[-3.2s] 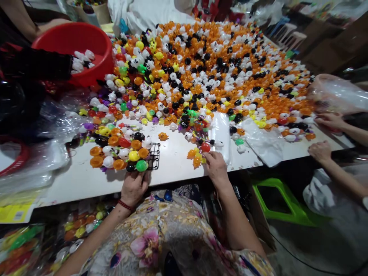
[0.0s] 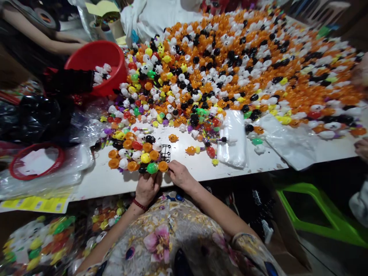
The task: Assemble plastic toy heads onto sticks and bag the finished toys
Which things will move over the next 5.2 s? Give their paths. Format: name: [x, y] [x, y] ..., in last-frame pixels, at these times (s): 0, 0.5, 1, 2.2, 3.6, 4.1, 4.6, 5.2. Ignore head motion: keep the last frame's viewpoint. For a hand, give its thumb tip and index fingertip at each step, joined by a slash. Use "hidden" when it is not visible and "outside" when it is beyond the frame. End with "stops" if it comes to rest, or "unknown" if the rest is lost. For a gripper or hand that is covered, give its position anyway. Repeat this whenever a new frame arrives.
red-headed toy stick: [211, 153] [205, 146] [200, 145] [161, 158] hidden hidden [172, 128] [145, 108]
orange pumpkin toy stick: [190, 151] [190, 151] [190, 151] [190, 151] [168, 147] [170, 143] [171, 134] [156, 123]
white-headed toy stick: [195, 134] [195, 134] [195, 134] [195, 134] [195, 134] [195, 134] [169, 130] [158, 130]
left hand: [158, 175]/[159, 171] [156, 175]/[158, 172] [138, 186]/[145, 182] [160, 163]/[166, 146] [168, 166]/[171, 145] [163, 150]/[165, 141] [158, 150]/[161, 139] [157, 152]/[159, 136]
right hand: [168, 170]/[164, 171] [208, 144]/[202, 143] [213, 142]/[205, 140] [169, 163]/[164, 164] [166, 156]/[162, 155] [207, 142]/[202, 142] [161, 144]/[161, 143] [160, 145]/[158, 146]

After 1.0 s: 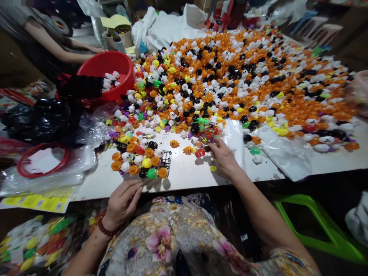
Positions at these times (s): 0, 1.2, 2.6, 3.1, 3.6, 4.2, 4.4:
red-headed toy stick: [200, 153] [164, 163] hidden hidden [175, 141] [154, 121] [155, 119]
orange pumpkin toy stick: [188, 150] [188, 150] [170, 152] [173, 150] [175, 141] [159, 128] [161, 126]
white-headed toy stick: [194, 141] [194, 141] [194, 141] [194, 141] [170, 139] [162, 142] [161, 143]
left hand: [139, 189]/[146, 185] [160, 167]/[167, 152] [169, 172]/[173, 152] [164, 156]/[167, 146] [160, 156]/[163, 145] [159, 157]/[161, 142] [158, 157]/[160, 140]
right hand: [212, 150]/[205, 148] [169, 168]/[164, 169] [167, 161]/[163, 160] [206, 149]/[202, 149] [162, 149]/[163, 149] [161, 150]/[159, 152] [162, 151]/[157, 152]

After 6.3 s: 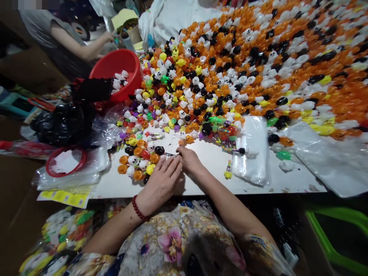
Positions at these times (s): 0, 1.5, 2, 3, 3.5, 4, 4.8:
black grid rack of toy sticks: [147, 166] [144, 166] [141, 166] [140, 165] [141, 165] [139, 168] [138, 169]
white skull toy stick: hidden [184, 147] [171, 155] [168, 161] [169, 160] hidden hidden
white ghost toy stick with black collar: [250, 153] [250, 153] [250, 153] [250, 153] [250, 153] [250, 153] [225, 145]
left hand: [179, 177]/[182, 164] [160, 173]/[166, 158] [160, 173]/[166, 158] [162, 169]/[168, 152] [163, 169]/[169, 154] [163, 170]/[172, 158] [163, 192]/[171, 178]
right hand: [178, 156]/[174, 154] [170, 163]/[170, 163] [169, 164]/[166, 162] [169, 164]/[167, 166] [171, 164]/[168, 167] [169, 167]/[166, 166] [214, 160]/[221, 163]

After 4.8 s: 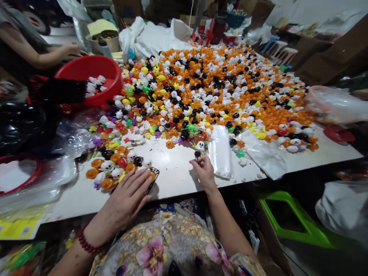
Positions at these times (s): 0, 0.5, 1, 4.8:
black grid rack of toy sticks: [121, 171] [120, 174] [123, 174] [135, 172]
orange pumpkin toy stick: [152, 176] [150, 177] [150, 176] [148, 187]
white ghost toy stick with black collar: [200, 146] [170, 165] [156, 166] [158, 181]
right hand: [192, 160]/[198, 162] [160, 172]/[162, 170] [157, 171]/[155, 173] [222, 162]/[223, 164]

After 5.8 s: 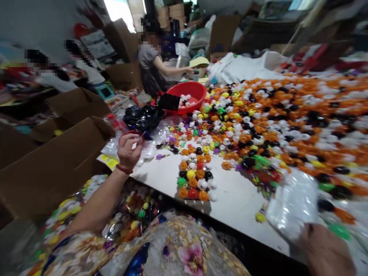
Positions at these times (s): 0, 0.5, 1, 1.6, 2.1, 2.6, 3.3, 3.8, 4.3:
small white paper label: [134, 146] [202, 169] [202, 167] hidden hidden hidden hidden hidden hidden
clear plastic bag: [293, 203] [325, 213] [344, 200] [273, 183] [273, 194] [272, 197] [248, 182] [240, 182] [251, 183]
left hand: [139, 140]/[139, 141] [198, 174]/[198, 176] [196, 170]/[206, 172] [273, 201]/[265, 189] [252, 158]/[236, 171] [254, 161]/[235, 166] [231, 141]/[224, 142] unknown
right hand: [302, 223]/[307, 239] outside outside [350, 158]/[348, 171] [343, 180]/[329, 187] [356, 186]/[338, 196] [294, 205]/[294, 210] [281, 231]/[277, 219] [332, 227]/[319, 229]

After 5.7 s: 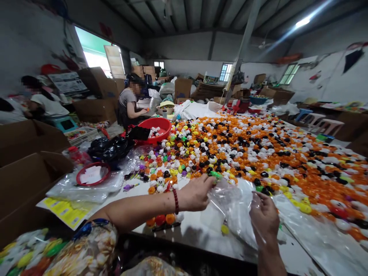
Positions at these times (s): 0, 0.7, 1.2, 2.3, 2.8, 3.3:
orange pumpkin toy stick: [170, 219] [170, 219] [170, 219] [168, 218] [168, 220] [168, 228]
white ghost toy stick with black collar: [179, 217] [179, 217] [179, 217] hidden hidden [178, 224]
small white paper label: hidden [166, 186] [166, 186] [166, 187] [169, 188] [170, 194]
clear plastic bag: [231, 203] [182, 155] [167, 157] [160, 163] [158, 160] [161, 164]
left hand: [213, 201]/[219, 184] [169, 146]/[168, 147] [155, 160]/[153, 158] [148, 184]/[150, 182] [158, 192]/[157, 191] [156, 187]/[158, 188]
right hand: [249, 192]/[250, 195] [200, 166]/[203, 171] [186, 161]/[188, 164] [174, 184]/[178, 187] unknown

